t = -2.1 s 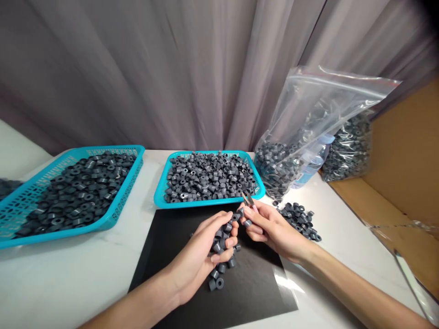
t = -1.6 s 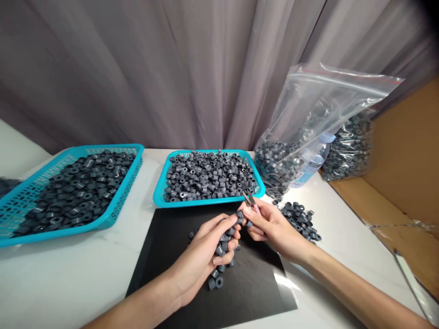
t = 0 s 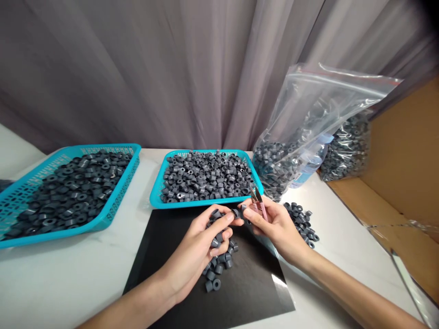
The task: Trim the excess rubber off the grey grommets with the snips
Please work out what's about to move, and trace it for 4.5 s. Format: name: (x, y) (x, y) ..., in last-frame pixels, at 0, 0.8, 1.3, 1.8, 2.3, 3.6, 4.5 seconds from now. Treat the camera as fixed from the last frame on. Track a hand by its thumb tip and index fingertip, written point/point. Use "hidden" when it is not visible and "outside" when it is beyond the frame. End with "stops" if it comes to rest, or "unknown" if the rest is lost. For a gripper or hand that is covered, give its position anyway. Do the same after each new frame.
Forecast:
pink-handled snips: (259, 202) (254, 204) (255, 198) (259, 197) (354, 66) (248, 225) (253, 224)
handful of grey grommets: (217, 228) (219, 235) (224, 242) (225, 245) (224, 249) (220, 248) (222, 245)
grey rubber grommet: (238, 213) (239, 217) (249, 210) (253, 209) (323, 79) hidden hidden
left hand: (236, 212)/(236, 219) (238, 218)/(238, 226) (242, 222)/(242, 234) (244, 226)/(240, 236) (244, 227)/(240, 238) (232, 221)/(236, 230) (233, 218)/(240, 234)
right hand: (243, 212)/(241, 211) (241, 214)/(240, 217) (249, 202)/(257, 214) (251, 199)/(261, 214) (334, 79)/(336, 85) (228, 244)/(231, 224) (235, 237)/(240, 230)

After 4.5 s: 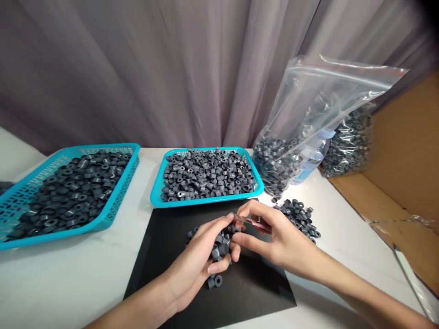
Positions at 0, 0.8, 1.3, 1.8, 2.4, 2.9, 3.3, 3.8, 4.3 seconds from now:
pink-handled snips: (254, 222) (262, 211) (258, 219) (254, 222) (256, 205) (267, 187) (363, 10) (385, 74) (247, 235)
handful of grey grommets: (222, 243) (224, 242) (226, 243) (224, 249) (222, 244) (221, 244) (222, 254) (222, 250) (219, 249)
grey rubber grommet: hidden (241, 222) (239, 221) (234, 225) (240, 210) (250, 195) (333, 38) hidden hidden
left hand: (233, 216)/(241, 232) (230, 213)/(246, 233) (236, 214)/(245, 232) (238, 212)/(242, 235) (235, 209)/(247, 226) (233, 213)/(242, 234) (240, 223)/(243, 243) (235, 220)/(248, 235) (234, 216)/(234, 236)
right hand: (236, 235)/(240, 228) (242, 228)/(249, 220) (242, 227)/(241, 226) (234, 230)/(234, 225) (245, 213)/(249, 220) (258, 190)/(261, 202) (340, 24)/(346, 32) (329, 74)/(346, 86) (234, 243)/(233, 236)

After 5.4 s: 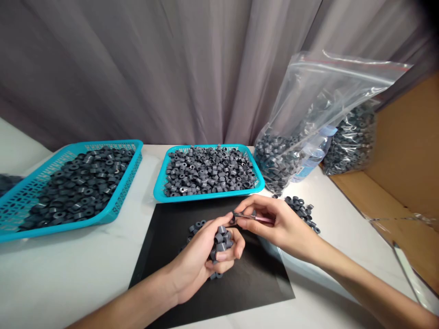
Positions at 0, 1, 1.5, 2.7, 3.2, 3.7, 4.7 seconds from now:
pink-handled snips: (254, 218) (253, 212) (258, 207) (258, 213) outside (339, 129) (239, 212)
handful of grey grommets: (222, 241) (222, 240) (220, 235) (217, 235) (210, 235) (213, 233) (221, 238)
grey rubber grommet: (233, 220) (239, 219) (237, 210) (239, 214) (355, 29) hidden hidden
left hand: (233, 216)/(238, 250) (238, 213)/(238, 228) (234, 211)/(230, 224) (229, 211)/(232, 219) (223, 206)/(226, 222) (220, 206)/(227, 220) (223, 208)/(236, 223)
right hand: (237, 222)/(236, 216) (237, 212)/(241, 216) (243, 211)/(245, 209) (241, 214)/(237, 212) (357, 35)/(360, 26) (307, 111)/(299, 125) (222, 217)/(224, 225)

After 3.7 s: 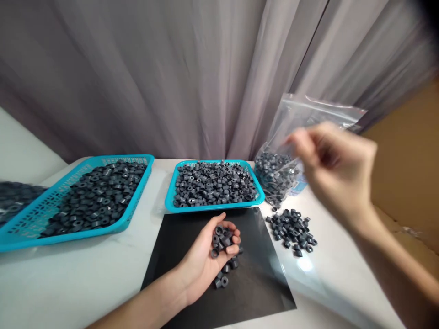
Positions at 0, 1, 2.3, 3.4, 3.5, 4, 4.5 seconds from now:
pink-handled snips: (320, 154) (245, 220) (252, 226) (252, 220) (251, 222) (252, 228) (255, 225)
handful of grey grommets: (222, 239) (228, 244) (228, 243) (231, 242) stops
left hand: (227, 215)/(234, 227) (230, 217)/(242, 230) (231, 217)/(242, 233) (238, 219)/(242, 233) (236, 214)/(243, 232) (236, 211)/(245, 236) (238, 206)/(244, 230)
right hand: (296, 140)/(292, 149) (231, 223)/(231, 231) (240, 230)/(236, 233) (242, 223)/(238, 221) (241, 224)/(236, 219) (239, 233)/(234, 232) (244, 231)/(236, 231)

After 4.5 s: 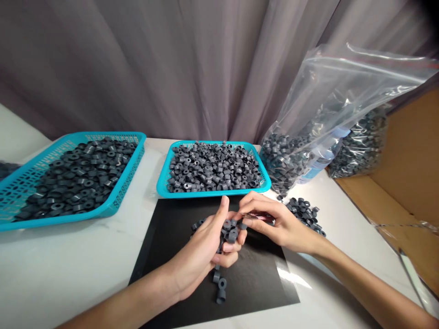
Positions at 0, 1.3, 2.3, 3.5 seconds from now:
pink-handled snips: (259, 217) (270, 201) (271, 204) (272, 198)
grey rubber grommet: (242, 226) (252, 206) (249, 213) (256, 207)
left hand: (239, 195)/(244, 222) (241, 210)/(247, 230) stops
right hand: (244, 223)/(236, 223) (263, 204)/(260, 207) (255, 208)/(254, 211) (257, 203)/(253, 201)

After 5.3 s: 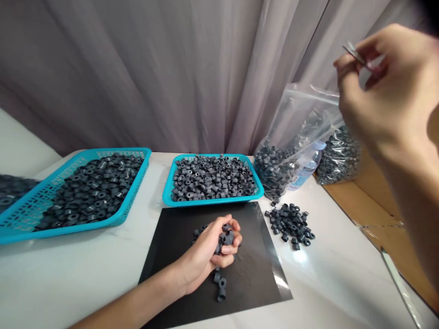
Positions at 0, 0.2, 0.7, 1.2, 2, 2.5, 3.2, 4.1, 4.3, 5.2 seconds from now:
pink-handled snips: (360, 59) (268, 254) (231, 292) (246, 254) (257, 218) (259, 221) (265, 219) (266, 217) (264, 223) (264, 218)
handful of grey grommets: (225, 238) (219, 232) (217, 231) (220, 232) (226, 239) (229, 247) (227, 241) stops
left hand: (235, 215)/(237, 230) (227, 209)/(229, 222) (225, 208)/(228, 223) (229, 214)/(237, 218) (241, 215)/(243, 224) (251, 222)/(247, 221) (245, 217)/(241, 229) (243, 215)/(242, 223) (247, 218)/(244, 226) (246, 217)/(241, 231)
right hand: (305, 175)/(308, 201) (250, 263)/(253, 266) (234, 282)/(228, 288) (235, 260)/(238, 261) (243, 222)/(236, 218) (244, 229)/(241, 231) (250, 223)/(248, 211) (252, 223)/(247, 214) (249, 229)/(244, 216) (250, 226)/(248, 210)

